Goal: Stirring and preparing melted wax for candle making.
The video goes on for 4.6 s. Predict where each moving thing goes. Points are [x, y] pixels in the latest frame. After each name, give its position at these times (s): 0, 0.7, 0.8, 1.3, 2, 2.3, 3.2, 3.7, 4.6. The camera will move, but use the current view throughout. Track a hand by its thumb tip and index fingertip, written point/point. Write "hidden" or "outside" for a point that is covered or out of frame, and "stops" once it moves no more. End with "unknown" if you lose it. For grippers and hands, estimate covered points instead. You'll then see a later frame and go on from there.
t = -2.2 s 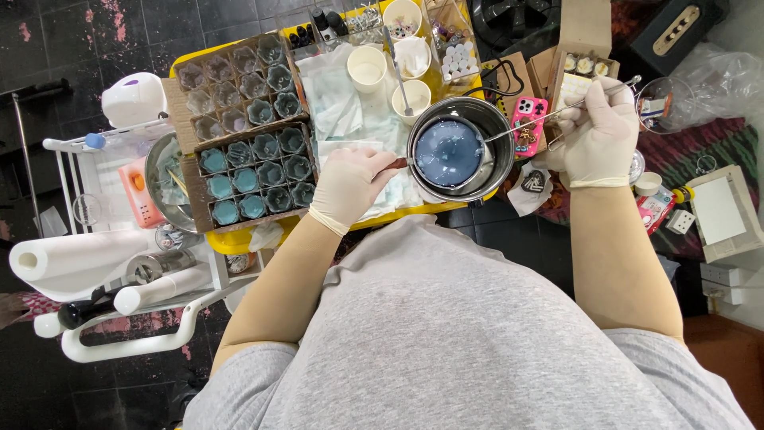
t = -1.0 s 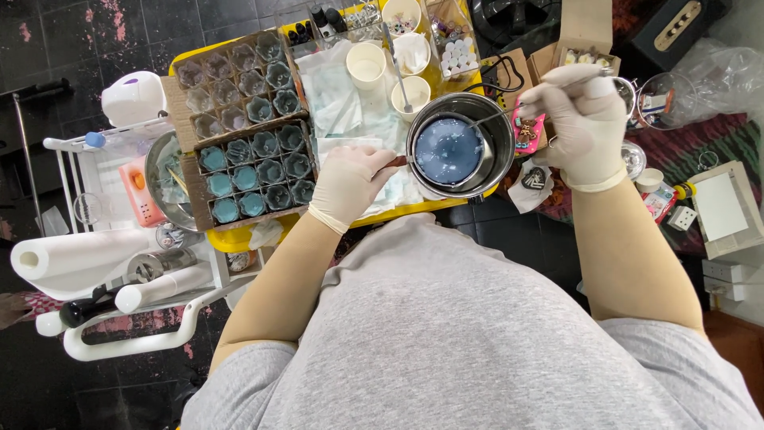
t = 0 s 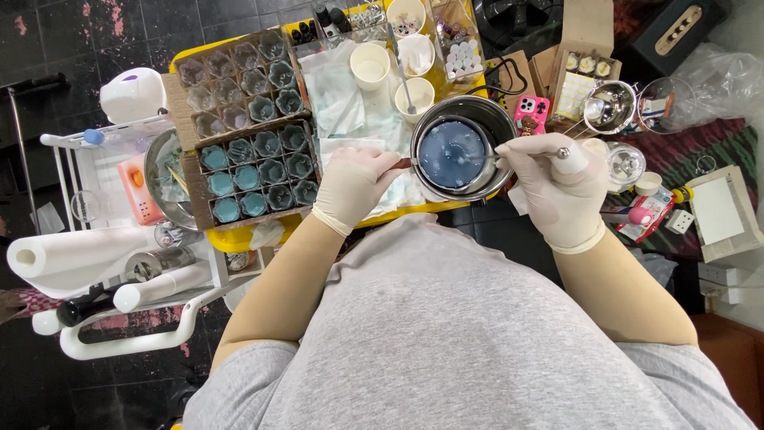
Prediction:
long metal stirring spoon: [507, 160] [435, 203] [439, 212] [482, 163] [500, 151] [484, 185] [457, 202] [467, 188] [485, 216]
right hand: [509, 149]/[511, 147] [444, 218]/[424, 208] [442, 225]/[422, 216] [489, 171]/[483, 172] [502, 149]/[502, 147] [490, 181]/[487, 177] [470, 227]/[459, 224] [477, 202]/[474, 199] [510, 238]/[487, 236]

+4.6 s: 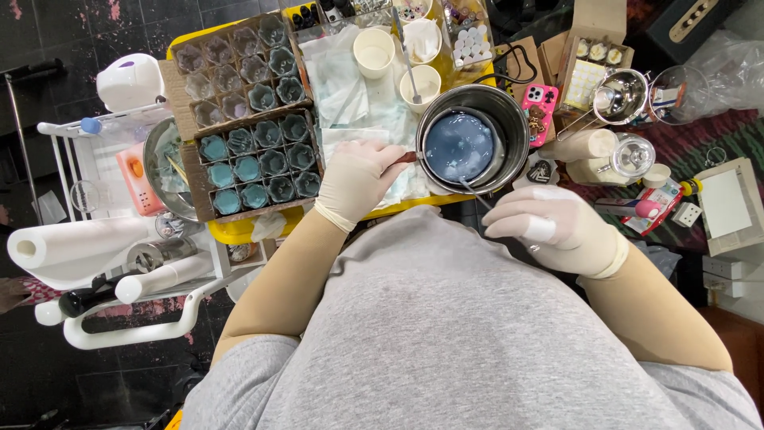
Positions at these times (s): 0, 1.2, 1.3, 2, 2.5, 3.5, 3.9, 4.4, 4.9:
long metal stirring spoon: [491, 209] [567, 119] [571, 118] [544, 114] [571, 103] [573, 98] [559, 106] [587, 98] [476, 199]
right hand: [516, 232]/[492, 230] [607, 99]/[614, 100] [611, 98]/[619, 100] [596, 91]/[603, 88] [609, 85]/[616, 80] [608, 70]/[612, 69] [594, 79]/[598, 72] [631, 71]/[634, 66] [475, 215]/[453, 213]

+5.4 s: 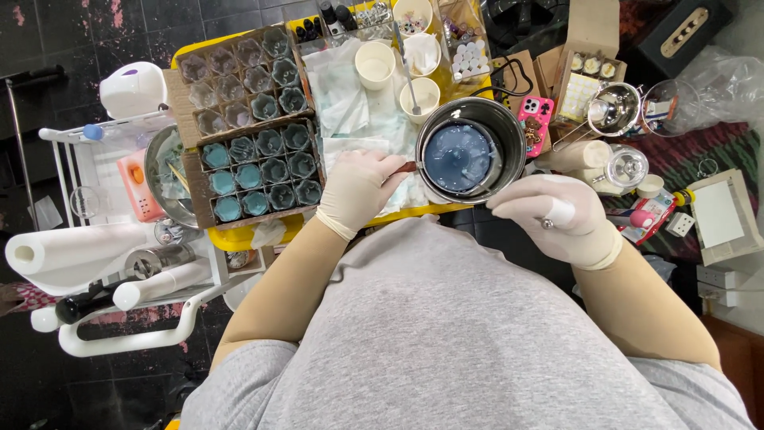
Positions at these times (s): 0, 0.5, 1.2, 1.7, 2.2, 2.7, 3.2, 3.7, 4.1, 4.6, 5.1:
long metal stirring spoon: [495, 203] [466, 231] [491, 206] [487, 206] [524, 154] [539, 165] [550, 122] [560, 147] [534, 167] [517, 159] [496, 192]
right hand: [508, 214]/[496, 213] [463, 255]/[444, 245] [507, 221]/[496, 223] [498, 217]/[493, 218] [532, 157]/[533, 162] [548, 158]/[550, 165] [576, 106]/[579, 102] [591, 136]/[595, 130] [543, 163]/[541, 170] [522, 161]/[521, 161] [499, 194]/[498, 189]

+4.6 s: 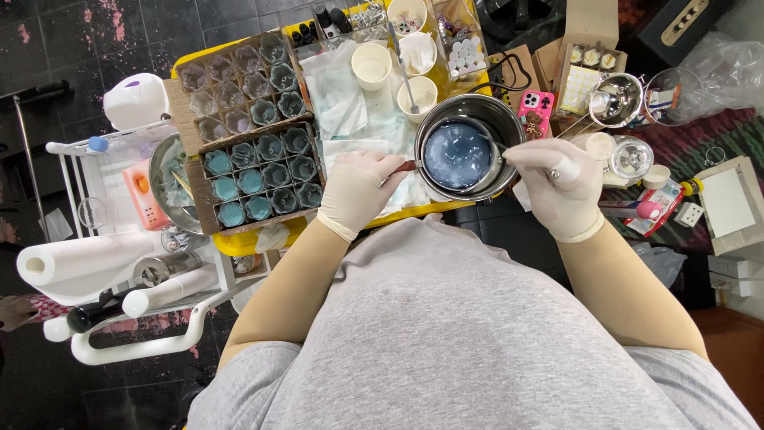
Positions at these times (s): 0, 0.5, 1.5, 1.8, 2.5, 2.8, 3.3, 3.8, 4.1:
long metal stirring spoon: [511, 155] [491, 189] [498, 147] [493, 167] [467, 168] [471, 156] [501, 157] [489, 171] [506, 152]
right hand: [516, 157]/[515, 157] [494, 191]/[492, 186] [498, 149]/[496, 146] [496, 170]/[490, 164] [464, 170]/[460, 172] [469, 154]/[465, 151] [505, 159]/[501, 156] [488, 169]/[483, 166] [500, 153]/[496, 149]

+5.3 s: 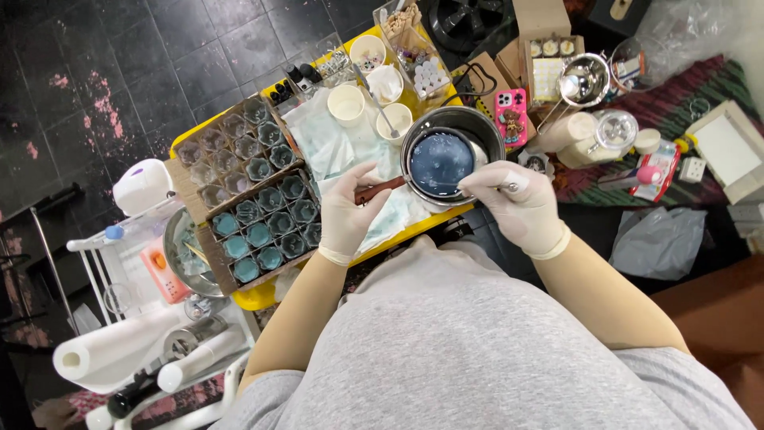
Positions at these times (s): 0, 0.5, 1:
long metal stirring spoon: [473, 190] [462, 145] [488, 149]
left hand: [388, 193]/[377, 167] [377, 189]/[373, 178] [364, 188]/[368, 183]
right hand: [469, 187]/[466, 186] [457, 146]/[454, 144] [488, 154]/[484, 152]

